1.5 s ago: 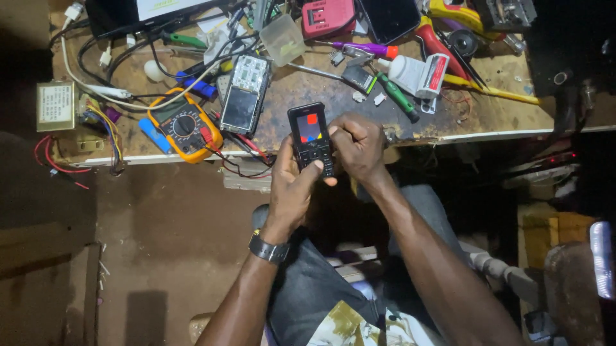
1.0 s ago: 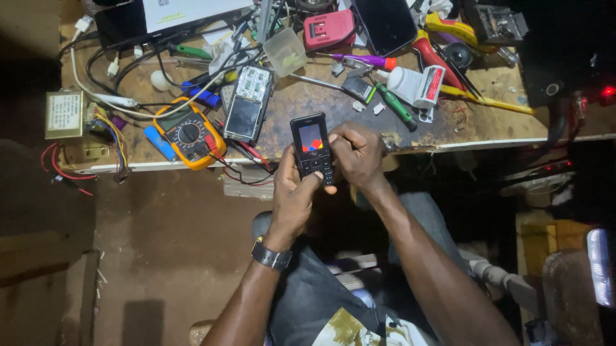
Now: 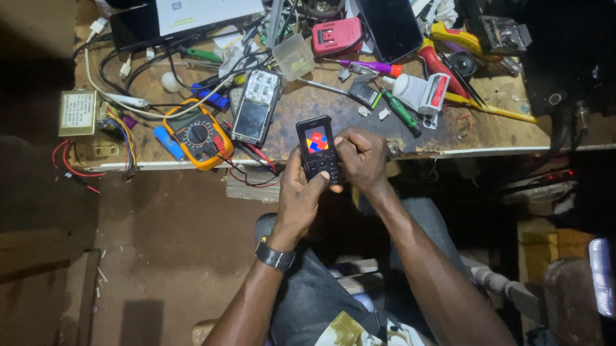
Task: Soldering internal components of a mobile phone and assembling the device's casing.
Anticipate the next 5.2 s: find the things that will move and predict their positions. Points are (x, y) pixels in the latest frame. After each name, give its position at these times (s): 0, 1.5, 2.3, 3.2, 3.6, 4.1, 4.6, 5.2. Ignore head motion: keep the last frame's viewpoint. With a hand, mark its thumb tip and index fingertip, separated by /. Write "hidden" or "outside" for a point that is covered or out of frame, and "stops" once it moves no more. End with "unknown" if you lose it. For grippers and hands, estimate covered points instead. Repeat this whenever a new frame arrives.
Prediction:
keypad mobile phone: (319, 153) (319, 153) (319, 153) (319, 153) (316, 154) (313, 155) (320, 171) (364, 208)
left hand: (326, 172)/(316, 141) (325, 173)/(316, 143) (325, 173)/(317, 143) (326, 173)/(318, 144) (321, 170)/(313, 143) (315, 166)/(312, 148) (334, 177)/(320, 164) (380, 215)/(368, 201)
right hand: (336, 137)/(334, 147) (337, 138)/(335, 148) (337, 136)/(333, 148) (339, 136)/(334, 149) (335, 142)/(332, 148) (324, 164)/(323, 151) (444, 224)/(441, 214) (453, 276)/(454, 273)

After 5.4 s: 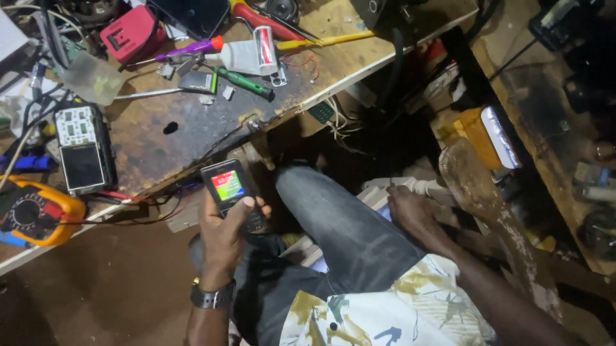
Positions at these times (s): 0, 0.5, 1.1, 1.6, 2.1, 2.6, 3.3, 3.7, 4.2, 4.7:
keypad mobile phone: (233, 196) (386, 220) (371, 172) (342, 199) (280, 192) (288, 190) (290, 190) (292, 195) (338, 187) (342, 174)
black charging cable: (381, 186) (392, 170) (433, 190) (418, 151) (349, 202) (337, 210) (334, 211) (338, 213) (386, 212) (381, 204)
left hand: (250, 196)/(236, 189) (405, 225)/(397, 216) (380, 165)/(387, 161) (352, 193)/(343, 181) (244, 195)/(280, 164) (281, 182)/(289, 167) (285, 181)/(283, 163) (298, 185)/(287, 168) (356, 181)/(354, 157) (362, 166)/(355, 140)
right hand: (390, 199)/(389, 191) (393, 165)/(395, 153) (474, 211)/(456, 203) (461, 168)/(438, 153) (367, 211)/(343, 201) (364, 216)/(354, 216) (352, 211)/(367, 236) (353, 212)/(354, 239) (351, 197)/(345, 192) (358, 166)/(337, 176)

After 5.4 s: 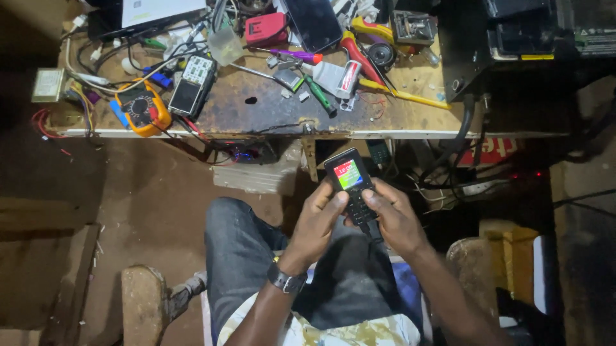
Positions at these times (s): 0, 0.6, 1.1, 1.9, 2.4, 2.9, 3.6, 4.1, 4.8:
keypad mobile phone: (353, 186) (338, 185) (310, 178) (260, 177) (201, 151) (220, 156) (232, 165) (212, 155) (214, 152)
black phone back cover: hidden hidden hidden (271, 175) (251, 108) (241, 93) stops
black and white phone battery: hidden hidden hidden hidden (201, 157) (217, 167) (205, 165) (268, 103) (267, 101)
black charging cable: (369, 232) (364, 232) (380, 266) hidden hidden hidden hidden hidden hidden
left hand: (346, 192)/(356, 181) (334, 171)/(353, 173) (306, 167)/(321, 169) (252, 171)/(278, 154) (177, 141)/(210, 122) (198, 143)/(230, 134) (213, 149)/(239, 147) (190, 144)/(235, 138) (185, 152)/(223, 133)
right hand: (363, 197)/(347, 190) (354, 207)/(345, 200) (393, 274)/(391, 283) (262, 210)/(277, 175) (238, 131)/(252, 107) (208, 152)/(203, 142) (207, 169)/(214, 156) (281, 99)/(286, 96) (231, 167)/(238, 155)

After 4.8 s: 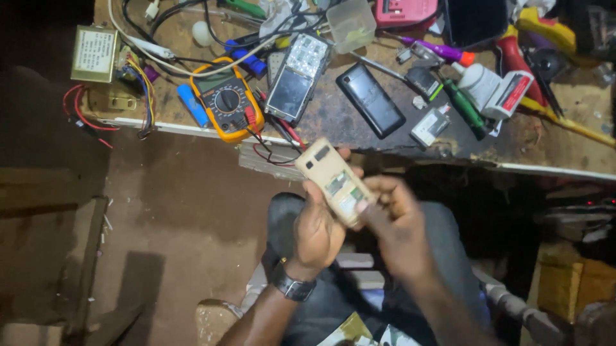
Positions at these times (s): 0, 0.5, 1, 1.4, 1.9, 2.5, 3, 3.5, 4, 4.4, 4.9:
keypad mobile phone: (336, 183) (367, 203) (366, 200) stops
left hand: (307, 185)/(344, 154) (342, 187)/(388, 191) (336, 188)/(382, 180) (338, 191)/(379, 180) (334, 191)/(376, 175) (336, 190)/(378, 178) (337, 193)/(375, 181) (338, 192)/(375, 177) (335, 192)/(376, 177) (337, 192)/(376, 179) (337, 192)/(372, 177)
right hand: (360, 206)/(365, 187) (394, 181)/(397, 169) (367, 210)/(370, 201) (361, 207)/(365, 195) (378, 209)/(374, 192) (364, 209)/(364, 197) (363, 209)/(363, 198) (362, 208)/(364, 198) (374, 203)/(374, 191) (364, 210)/(364, 194) (364, 208)/(361, 196)

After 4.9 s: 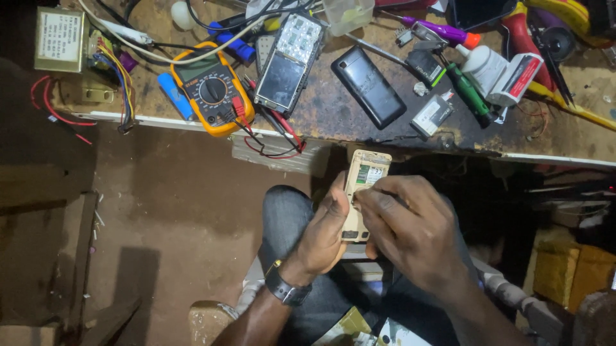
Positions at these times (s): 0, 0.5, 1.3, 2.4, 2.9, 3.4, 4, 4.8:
keypad mobile phone: (364, 196) (366, 184) (343, 199) (354, 199) (354, 200) (351, 197) (342, 193) (342, 198)
black and white phone battery: (432, 115) (432, 114) (432, 137) (352, 220) (352, 220) (350, 217) (345, 216) (343, 221)
left hand: (335, 191)/(372, 172) (353, 191)/(368, 176) (322, 173)/(337, 167) (353, 182)/(359, 163) (353, 192)/(359, 171) (349, 191)/(360, 167) (340, 192)/(355, 178) (328, 187)/(361, 173)
right hand: (365, 208)/(362, 195) (421, 126)/(451, 108) (446, 135)/(460, 125) (362, 215)/(356, 198) (395, 182)/(392, 170) (441, 128)/(430, 122) (393, 178)/(388, 164) (388, 173)/(382, 164)

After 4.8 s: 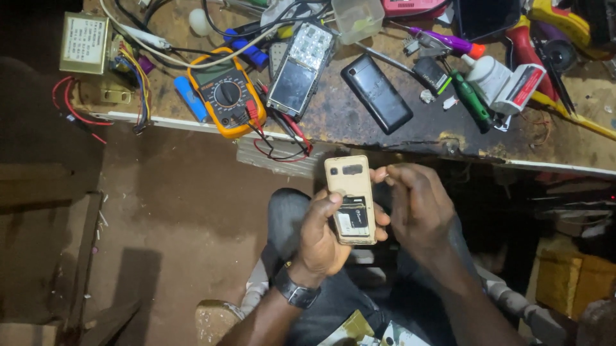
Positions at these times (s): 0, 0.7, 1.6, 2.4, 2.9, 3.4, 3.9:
black and white phone battery: (353, 220) (359, 221) (361, 221) (367, 221) (368, 219) (364, 220) hidden
small white card: (387, 174) (370, 202) (367, 203) hidden hidden hidden hidden
left hand: (338, 189)/(370, 176) (355, 194)/(364, 185) (358, 202)/(365, 196) (358, 207)/(360, 204) (357, 204)/(363, 199) (354, 204)/(359, 199) (361, 210)/(360, 209)
right hand: (395, 177)/(390, 167) (375, 202)/(369, 199) (383, 222)/(372, 205) (372, 207)/(372, 186) (375, 200)/(371, 189) (371, 199)/(367, 190) (370, 199)/(371, 191)

